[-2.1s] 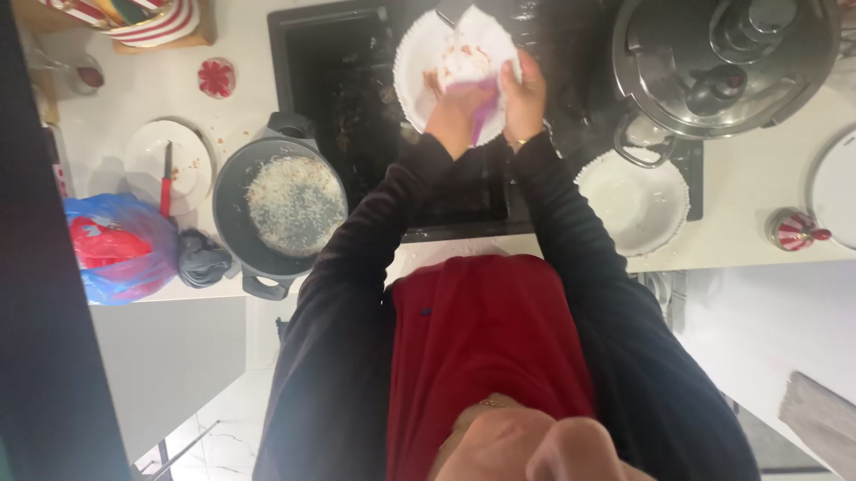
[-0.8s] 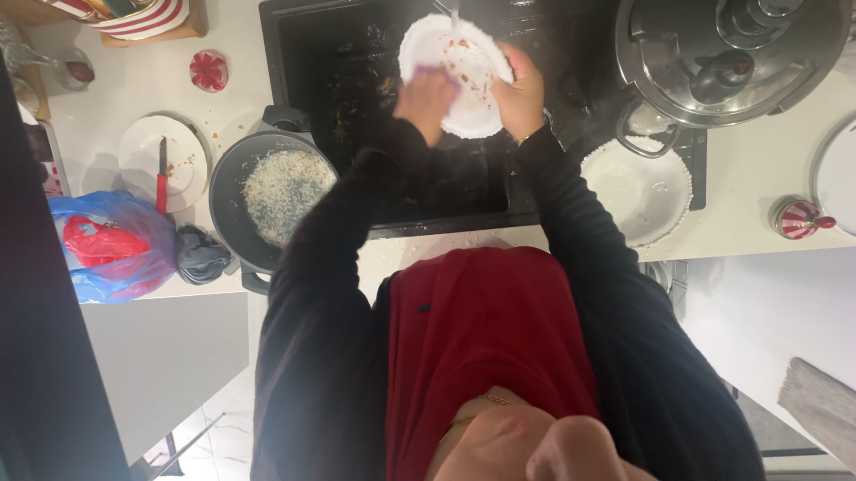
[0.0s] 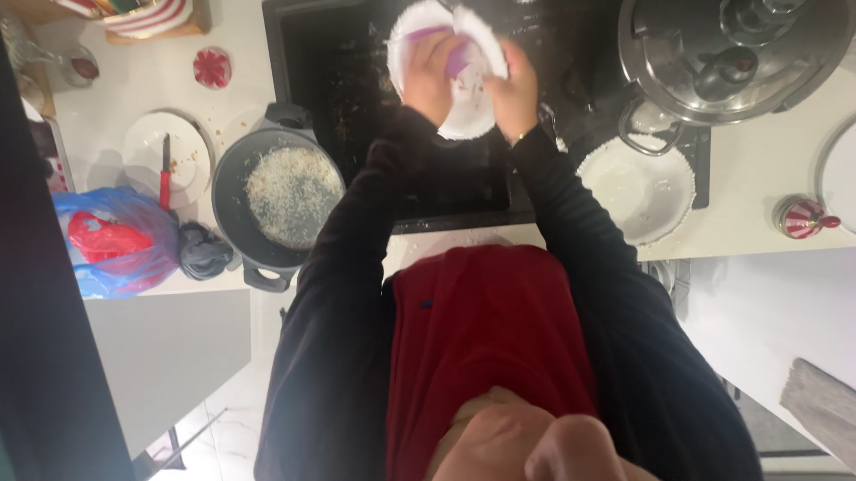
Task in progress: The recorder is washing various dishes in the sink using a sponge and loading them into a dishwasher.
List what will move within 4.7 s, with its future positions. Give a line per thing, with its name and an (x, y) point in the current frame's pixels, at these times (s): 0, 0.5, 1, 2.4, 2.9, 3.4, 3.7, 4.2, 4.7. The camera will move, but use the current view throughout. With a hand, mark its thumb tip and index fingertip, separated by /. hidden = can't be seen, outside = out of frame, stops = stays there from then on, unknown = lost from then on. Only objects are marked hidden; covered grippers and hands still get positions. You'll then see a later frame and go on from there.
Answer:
white scalloped bowl with food specks: (451, 69) (447, 79) (453, 64) (456, 72) (455, 74) (465, 65) (468, 65) (469, 67) (471, 71)
purple sponge: (444, 49) (447, 66) (450, 62) (462, 32) (463, 69) (443, 90) (474, 105) (484, 109) (453, 74)
left hand: (443, 68)/(459, 37) (458, 64)/(457, 47) (449, 70)/(451, 39) (458, 30)/(457, 10) (453, 75)/(459, 42) (457, 93)/(447, 59) (472, 113)/(484, 94) (481, 119)/(496, 100) (457, 91)/(428, 19)
right hand: (488, 78)/(486, 41) (493, 67)/(492, 48) (507, 51)/(503, 33) (496, 52)/(495, 32) (500, 64)/(496, 43) (510, 58)/(510, 38) (509, 59)/(509, 37) (512, 78)/(523, 38) (506, 86)/(511, 42)

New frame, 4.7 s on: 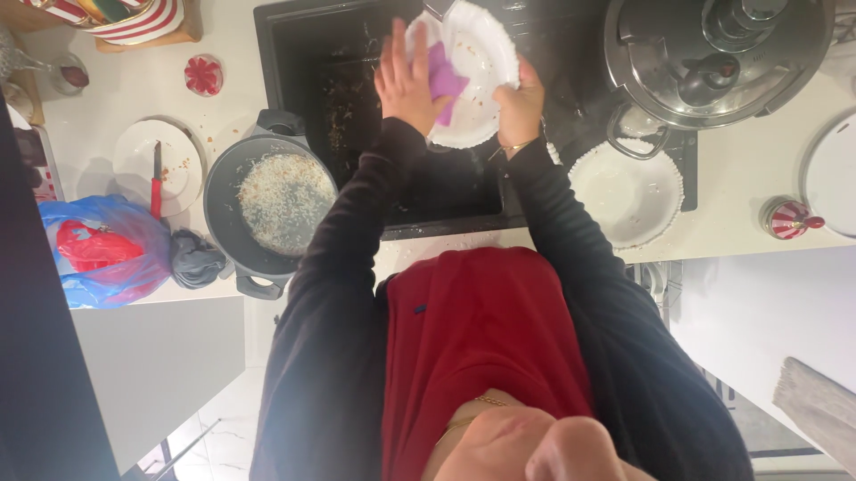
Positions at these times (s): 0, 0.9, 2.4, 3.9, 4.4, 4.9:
white scalloped bowl with food specks: (463, 76) (465, 76) (649, 214) (629, 192) stops
purple sponge: (444, 80) (432, 41) (445, 148) (547, 155) (283, 140) (250, 144)
left hand: (449, 97)/(418, 26) (428, 63)/(408, 15) (443, 131)/(440, 123) (553, 163)/(537, 143) (342, 125)/(322, 120) (242, 149)/(223, 142)
right hand: (497, 91)/(501, 48) (494, 93)/(504, 46) (679, 256)/(704, 225) (685, 225)/(711, 198) (581, 179)/(586, 138) (560, 173)/(564, 138)

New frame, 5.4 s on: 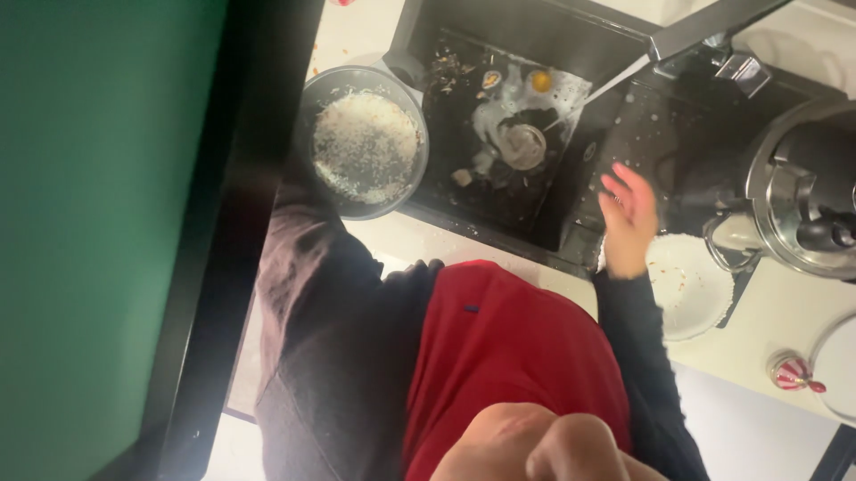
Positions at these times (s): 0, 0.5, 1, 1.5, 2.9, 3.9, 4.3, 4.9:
purple sponge: (323, 65) (288, 51) (522, 101) (523, 121) (571, 122) (541, 230) (541, 252) (523, 193)
small white plate: hidden (308, 27) (575, 101) (577, 108) (572, 102) (642, 287) (665, 335) (661, 299)
red-handled knife: hidden hidden (582, 103) (570, 108) (619, 264) (619, 264) (640, 257) (586, 178)
left hand: (325, 20)/(310, 0) (315, 20)/(302, 2) (516, 104)/(520, 66) (518, 127)/(525, 96) (561, 116)/(573, 92) (563, 224)/(563, 208) (571, 243)/(565, 227) (546, 175)/(537, 161)
right hand: (603, 202)/(622, 169) (611, 64)/(603, 58) (650, 111)/(629, 90) (648, 102)/(631, 91) (639, 101)/(619, 98) (700, 327)/(699, 311) (724, 380)/(715, 356) (695, 335)/(702, 342)

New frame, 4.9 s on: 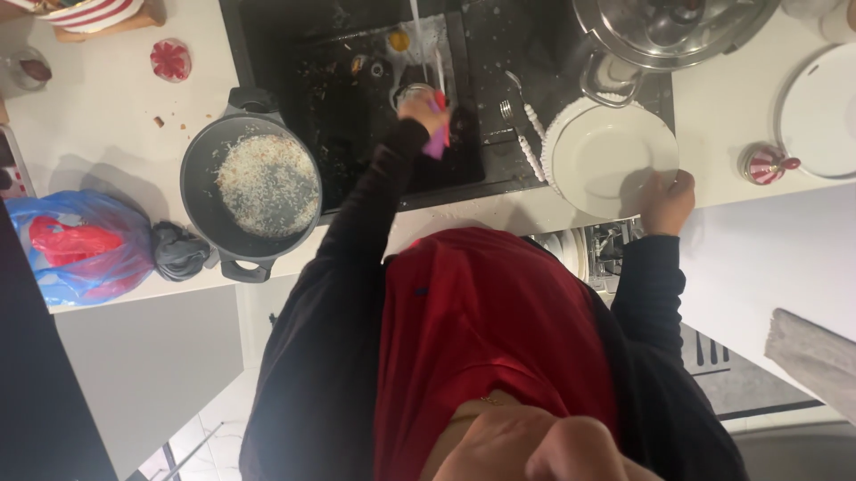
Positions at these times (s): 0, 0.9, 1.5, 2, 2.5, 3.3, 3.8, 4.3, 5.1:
purple sponge: (436, 138) (442, 115) (417, 63) (426, 60) (487, 42) (495, 51) stops
small white plate: (614, 159) (617, 151) (617, 151) (617, 151) (617, 151) (593, 153) (583, 158) (642, 276) (684, 335)
red-handled knife: (440, 88) (436, 59) (424, 78) outside (523, 53) (521, 142) (535, 157) (600, 271) (586, 253)
left hand: (449, 110)/(434, 102) (451, 82)/(442, 71) (416, 26)/(409, 44) (435, 22)/(419, 22) (489, 50)/(476, 10) (527, 143)/(525, 120) (546, 161)/(540, 117) (591, 266)/(608, 232) (580, 260)/(581, 246)
right hand: (658, 173)/(670, 176) (453, 106)/(452, 77) (438, 102)/(452, 95) outside unknown

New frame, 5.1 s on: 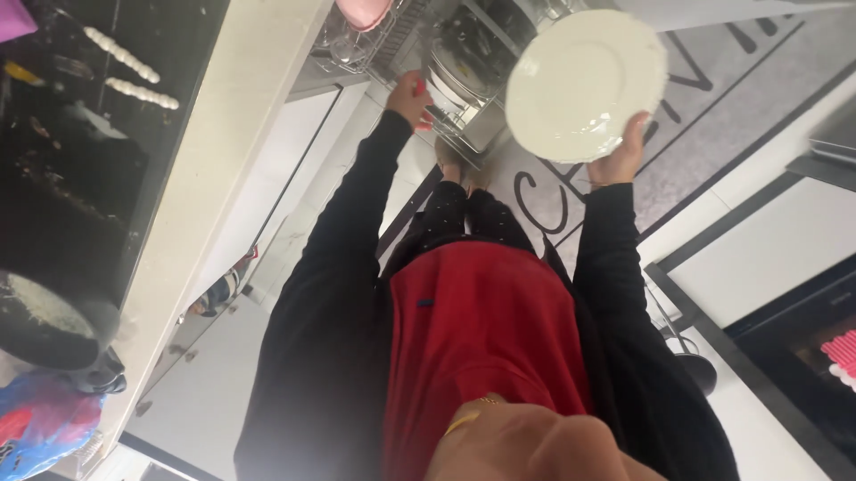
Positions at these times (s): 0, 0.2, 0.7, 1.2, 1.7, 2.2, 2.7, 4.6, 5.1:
white scalloped bowl with food specks: hidden hidden hidden (584, 14) (551, 28) (566, 30) (568, 36) (515, 62) (521, 72)
small white plate: (586, 87) (588, 61) (563, 51) (534, 55) (419, 102) (421, 107) (429, 120) (431, 80) (431, 80)
red-handled knife: (420, 88) (439, 95) (477, 65) (465, 29) stops
left hand: (431, 97)/(425, 77) (445, 91)/(443, 76) (478, 52)/(472, 48) (508, 66)/(493, 53) (414, 115)/(393, 95) (425, 111)/(411, 107) (421, 117)/(412, 116) unknown
right hand: (645, 111)/(624, 87) (648, 87)/(632, 61) (621, 58)/(601, 46) (592, 44)/(569, 37) (600, 22)/(579, 11) (616, 24)/(597, 12) (616, 34)/(600, 23) (546, 66)/(546, 59) (548, 81)/(546, 74)

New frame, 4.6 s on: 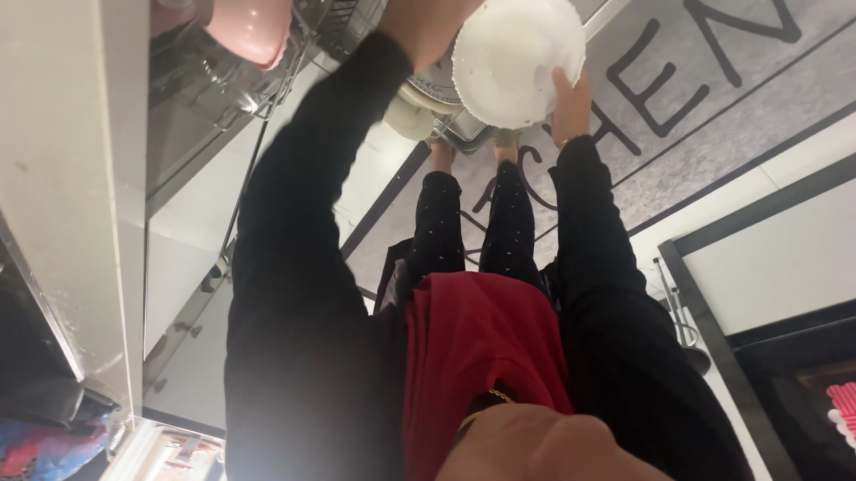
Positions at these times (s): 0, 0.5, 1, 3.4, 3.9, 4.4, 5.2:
white scalloped bowl with food specks: (518, 61) (526, 75) (518, 59) (344, 70) (344, 70) hidden hidden
right hand: (561, 69)/(564, 50) (562, 88)/(563, 71) (560, 74)/(557, 55) outside outside (480, 14)/outside (551, 81)/(553, 61)

